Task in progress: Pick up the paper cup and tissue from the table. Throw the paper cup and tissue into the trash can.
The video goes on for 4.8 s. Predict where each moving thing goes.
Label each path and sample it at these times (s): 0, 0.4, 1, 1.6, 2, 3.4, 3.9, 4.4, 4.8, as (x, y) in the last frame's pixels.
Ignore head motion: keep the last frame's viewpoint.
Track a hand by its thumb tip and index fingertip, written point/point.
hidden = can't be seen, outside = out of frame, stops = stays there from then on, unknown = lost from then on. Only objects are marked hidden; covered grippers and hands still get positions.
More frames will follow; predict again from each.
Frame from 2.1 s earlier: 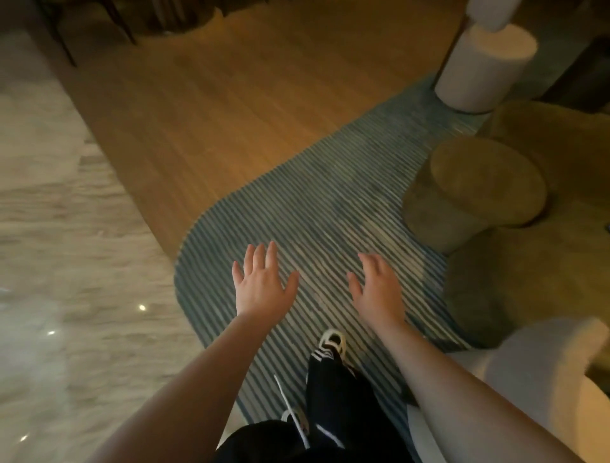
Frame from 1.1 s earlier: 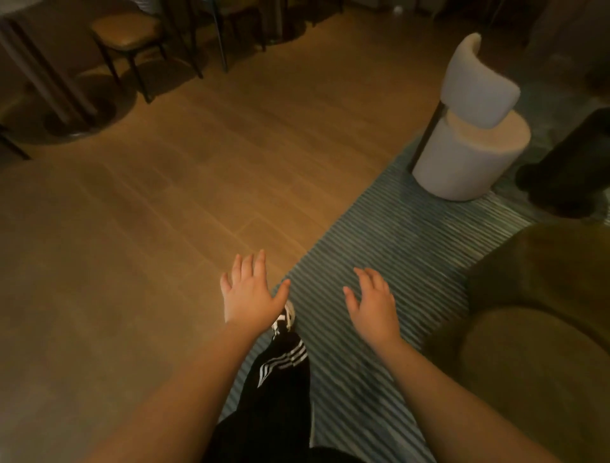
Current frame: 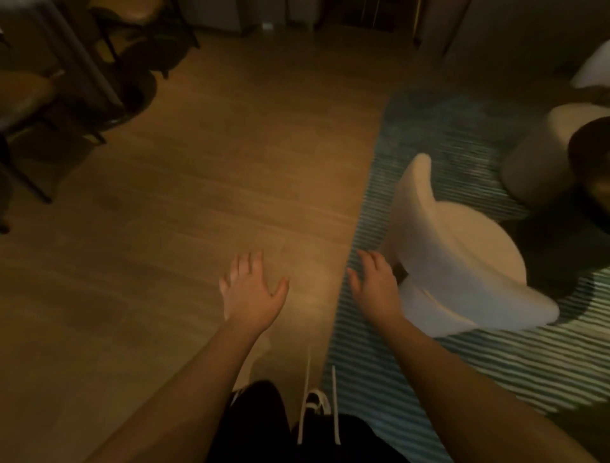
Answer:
red paper cup: hidden hidden outside outside outside outside outside (516, 86) (421, 75)
crumpled white tissue: hidden hidden outside outside outside outside (566, 99) (470, 72) (379, 61)
left hand: (284, 274)/(257, 247) (308, 134)/(295, 116) (405, 69)/(404, 57) (570, 56)/(576, 51) outside outside (605, 96)/outside (511, 75)/(526, 87) (416, 66)/(424, 76)
right hand: (350, 269)/(361, 253) (352, 146)/(364, 141) (436, 88)/(449, 90) (589, 79)/(604, 87) outside outside (572, 98)/(565, 104) (475, 70)/(465, 76) (383, 60)/(373, 65)

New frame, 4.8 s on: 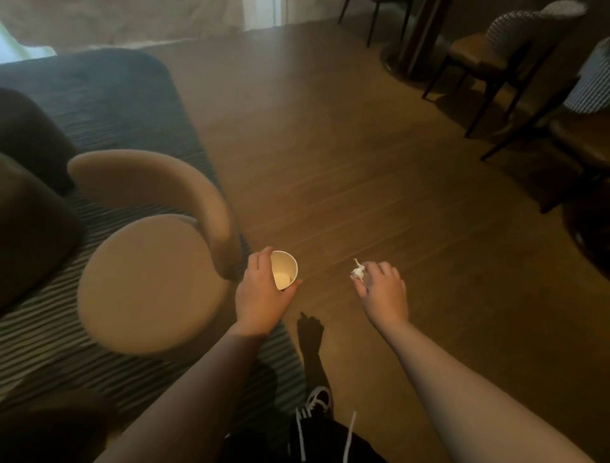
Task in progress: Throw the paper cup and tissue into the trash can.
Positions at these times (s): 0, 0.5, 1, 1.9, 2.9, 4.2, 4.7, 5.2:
red paper cup: (282, 270) (316, 201) (286, 125) (259, 40) outside outside outside outside
crumpled white tissue: (359, 272) (382, 202) (334, 114) (291, 27) outside outside outside outside
left hand: (300, 279)/(271, 247) (333, 204)/(305, 182) (299, 124)/(274, 109) (270, 35)/(248, 25) outside outside outside outside
right hand: (355, 274)/(362, 264) (378, 202)/(383, 198) (332, 114)/(335, 112) (290, 26)/(291, 27) outside outside outside outside

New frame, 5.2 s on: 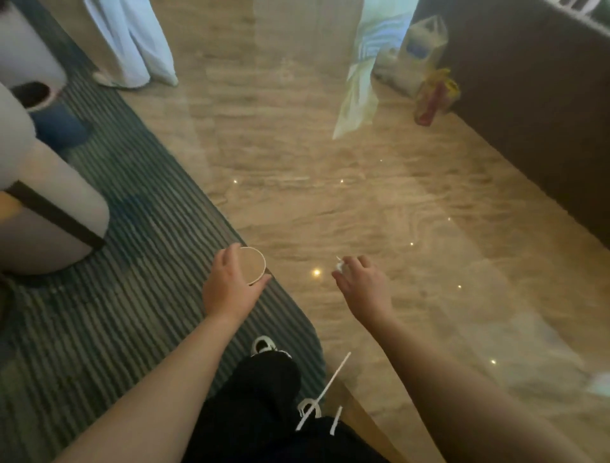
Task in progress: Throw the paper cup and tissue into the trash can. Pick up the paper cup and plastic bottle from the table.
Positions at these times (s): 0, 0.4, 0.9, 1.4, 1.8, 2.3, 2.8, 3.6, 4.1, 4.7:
red paper cup: (251, 265) (212, 219) (164, 170) (111, 110) (79, 102) (41, 87) (29, 101) (52, 119) (52, 119) hidden
crumpled white tissue: (340, 265) (268, 167) (203, 83) (149, 14) outside outside outside outside hidden hidden
left hand: (269, 275)/(238, 247) (214, 179)/(184, 163) (154, 97)/(123, 86) (103, 20)/(71, 9) (61, 7)/outside outside outside outside outside (28, 5)/(44, 20)
right hand: (336, 271)/(343, 261) (263, 168)/(269, 165) (195, 83)/(201, 81) (145, 13)/(148, 14) outside/(102, 1) outside outside outside outside outside

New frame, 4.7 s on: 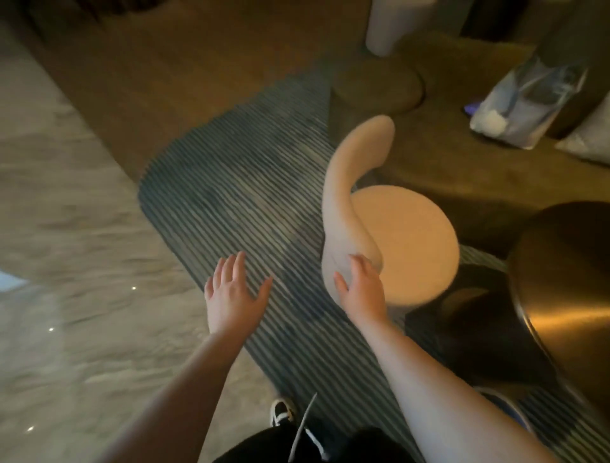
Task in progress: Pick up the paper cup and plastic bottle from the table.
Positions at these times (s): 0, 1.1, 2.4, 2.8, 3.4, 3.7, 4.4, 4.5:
left hand: (268, 275)/(239, 252) (232, 24)/(215, 19) outside outside outside outside outside outside
right hand: (336, 270)/(348, 255) (275, 36)/(284, 39) outside outside outside outside outside outside

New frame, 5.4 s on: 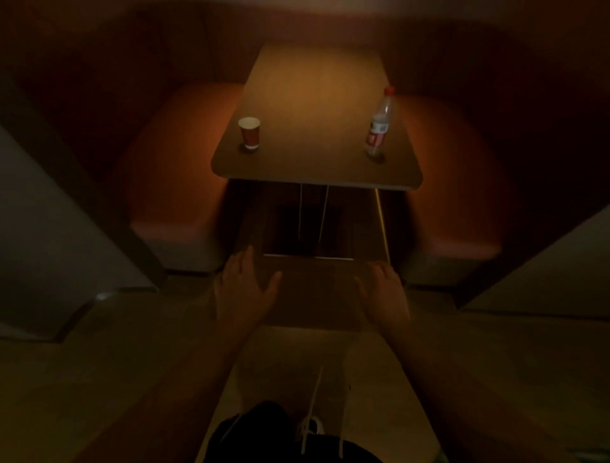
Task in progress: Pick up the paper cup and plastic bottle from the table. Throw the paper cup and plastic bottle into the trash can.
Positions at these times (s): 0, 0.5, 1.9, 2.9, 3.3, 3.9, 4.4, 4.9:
red paper cup: (250, 133) (250, 133) (328, 116) (401, 146) (423, 238) outside hidden hidden
clear plastic bottle with red cap: (380, 124) (380, 124) (382, 125) (440, 182) (415, 296) outside hidden hidden
left hand: (276, 270)/(247, 243) (274, 158)/(251, 147) (337, 120)/(325, 103) (401, 154)/(406, 135) (406, 241)/(441, 229) outside unknown
right hand: (356, 279)/(368, 263) (335, 164)/(342, 159) (364, 123)/(393, 120) (425, 162)/(457, 167) (411, 269)/(437, 304) outside unknown

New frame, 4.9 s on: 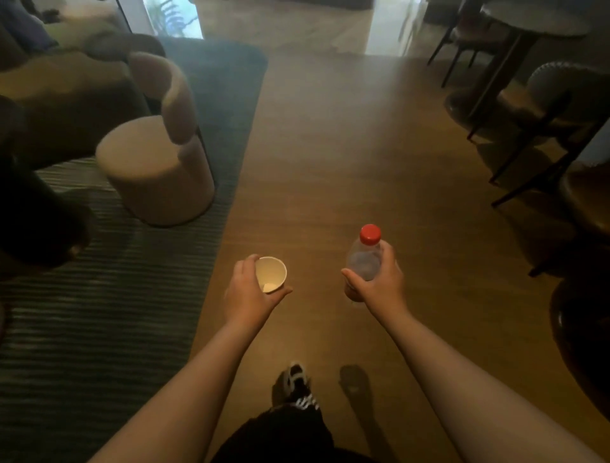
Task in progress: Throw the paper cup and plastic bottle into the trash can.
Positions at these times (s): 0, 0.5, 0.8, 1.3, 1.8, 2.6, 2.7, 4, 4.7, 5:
red paper cup: (270, 275) (272, 139) (264, 87) (236, 39) outside outside outside outside outside outside
clear plastic bottle with red cap: (363, 263) (332, 130) (309, 78) (272, 31) outside outside outside outside outside outside
left hand: (291, 287)/(256, 255) (286, 145)/(262, 128) (275, 91)/(256, 78) (245, 41)/(229, 34) (224, 1)/outside outside outside outside outside outside
right hand: (342, 269)/(371, 239) (317, 133)/(338, 117) (298, 80)/(313, 66) (263, 33)/(274, 24) outside outside outside outside outside outside

